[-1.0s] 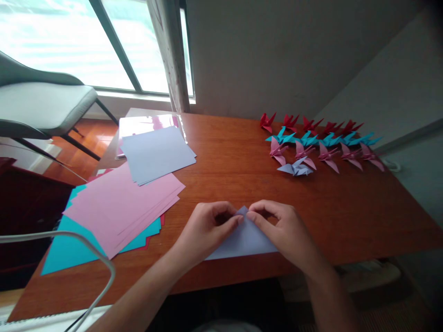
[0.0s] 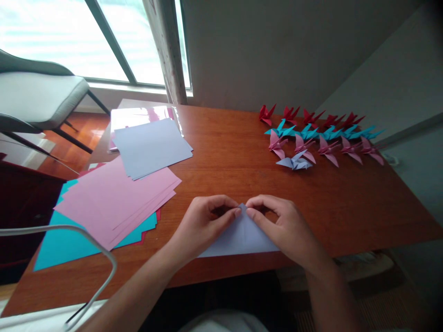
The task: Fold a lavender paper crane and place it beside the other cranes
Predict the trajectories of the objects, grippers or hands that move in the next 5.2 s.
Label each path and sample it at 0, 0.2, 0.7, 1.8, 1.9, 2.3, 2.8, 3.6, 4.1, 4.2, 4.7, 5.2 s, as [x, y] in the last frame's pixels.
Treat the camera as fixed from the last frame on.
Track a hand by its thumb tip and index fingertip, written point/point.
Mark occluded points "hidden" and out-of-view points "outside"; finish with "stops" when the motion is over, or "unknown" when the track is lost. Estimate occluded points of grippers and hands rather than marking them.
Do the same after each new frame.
lavender paper sheet: [242, 234] [241, 235] [242, 242] [257, 235] stops
left hand: [241, 212]/[243, 217] [241, 212]/[243, 219] [243, 218]/[241, 226] [247, 223]/[240, 234] [246, 223]/[239, 235] [246, 221]/[240, 234] [245, 221]/[238, 235] [245, 220]/[240, 233] stops
right hand: [248, 211]/[244, 215] [248, 211]/[244, 214] [248, 216]/[245, 221] [262, 207]/[260, 211] stops

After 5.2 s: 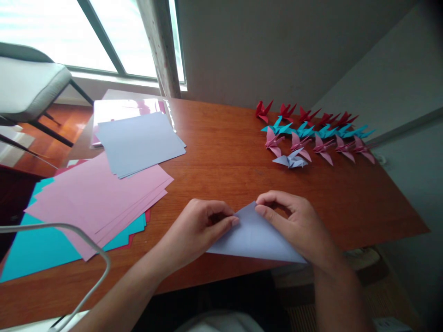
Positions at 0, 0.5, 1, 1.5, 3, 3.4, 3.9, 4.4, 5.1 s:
lavender paper sheet: [252, 236] [246, 222] [235, 204] [236, 204] [226, 207] [228, 205] [231, 203] [234, 202] [235, 204]
left hand: [239, 221]/[235, 232] [231, 210]/[230, 217] [220, 195]/[218, 201] [220, 194]/[217, 195] [237, 225]/[239, 205] [240, 224]/[238, 207] [229, 215]/[236, 204] [234, 209]/[236, 204] [232, 205]/[233, 202]
right hand: [257, 207]/[254, 210] [251, 198]/[248, 201] [238, 185]/[235, 188] [237, 185]/[235, 188] [237, 185]/[236, 189] [238, 188]/[232, 190] [239, 199]/[238, 204] [242, 209]/[241, 213] [243, 204]/[243, 209]

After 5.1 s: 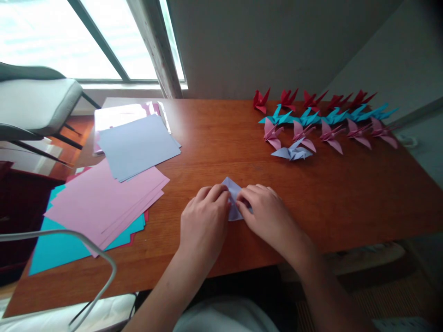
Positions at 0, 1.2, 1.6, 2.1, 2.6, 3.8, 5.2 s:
left hand: [228, 202]/[229, 200] [225, 207]/[231, 197] [223, 211]/[232, 202] [218, 205]/[233, 200] [220, 209]/[231, 203] [222, 209]/[230, 202] [225, 210]/[231, 205]
right hand: [240, 201]/[240, 206] [232, 182]/[234, 180] [233, 182]/[227, 180] [239, 208]/[230, 203] [240, 223]/[230, 211] [242, 226]/[231, 217] [246, 228]/[232, 215]

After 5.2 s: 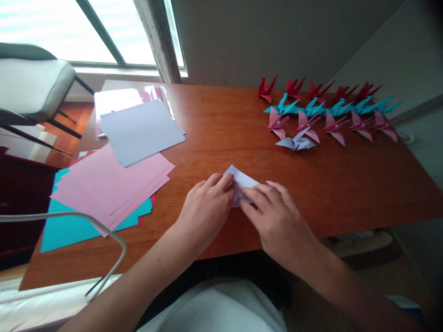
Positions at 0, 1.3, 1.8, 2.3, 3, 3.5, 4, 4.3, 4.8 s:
left hand: [229, 195]/[234, 191] [233, 200]/[236, 192] [232, 198]/[236, 191] [233, 199]/[236, 191] [233, 200]/[237, 190] [236, 198]/[239, 185] [196, 209]/[212, 188] [188, 219]/[205, 191] [213, 230]/[225, 213]
right hand: [251, 212]/[236, 200] [244, 225]/[236, 208] [276, 221]/[267, 202] [267, 223]/[255, 201] [262, 202]/[253, 186] [240, 188]/[235, 177] [243, 188]/[235, 176] [258, 182]/[250, 171] [256, 188]/[255, 180]

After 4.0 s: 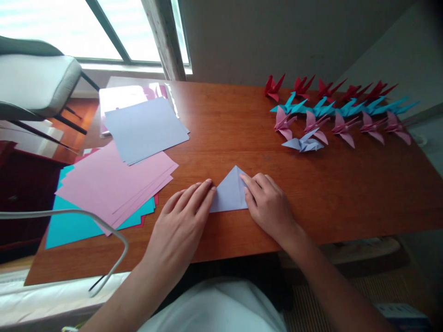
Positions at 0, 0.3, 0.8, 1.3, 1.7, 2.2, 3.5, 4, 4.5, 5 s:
lavender paper sheet: [235, 192] [238, 191] [240, 190] [241, 191] [241, 197] [233, 217] [241, 214] [241, 216] [240, 214] [241, 211]
left hand: [199, 209]/[216, 189] [191, 219]/[209, 192] [216, 231]/[229, 215] [213, 232]/[227, 225] [201, 193]/[235, 191] [219, 217]/[230, 209] [232, 219]/[233, 206] [232, 214]/[235, 203] [231, 213]/[233, 203] [231, 210]/[233, 201]
right hand: [248, 190]/[240, 177] [263, 184]/[256, 173] [262, 190]/[260, 181] [272, 196]/[272, 197] [263, 239]/[257, 226] [274, 218]/[263, 210] [281, 212]/[276, 197] [278, 208]/[272, 194] [274, 203]/[279, 182] [272, 203]/[265, 202]

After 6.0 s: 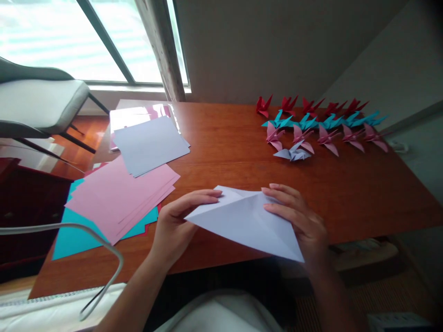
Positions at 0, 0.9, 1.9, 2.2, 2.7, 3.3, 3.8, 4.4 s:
lavender paper sheet: [249, 219] [249, 219] [244, 212] [247, 210] [247, 211] [254, 210] [253, 211] [252, 206]
left hand: [218, 209]/[219, 205] [218, 232]/[220, 215] [231, 213]/[226, 198] [228, 204]/[226, 209] [228, 204]/[220, 187] [230, 204]/[228, 204] [231, 205]/[228, 207] [230, 202]/[231, 204]
right hand: [275, 218]/[265, 209] [277, 221]/[273, 225] [266, 210]/[276, 183] [271, 209]/[274, 192] [273, 205]/[275, 202] [280, 211]/[281, 205] [277, 208]/[272, 202] [273, 202]/[272, 198]

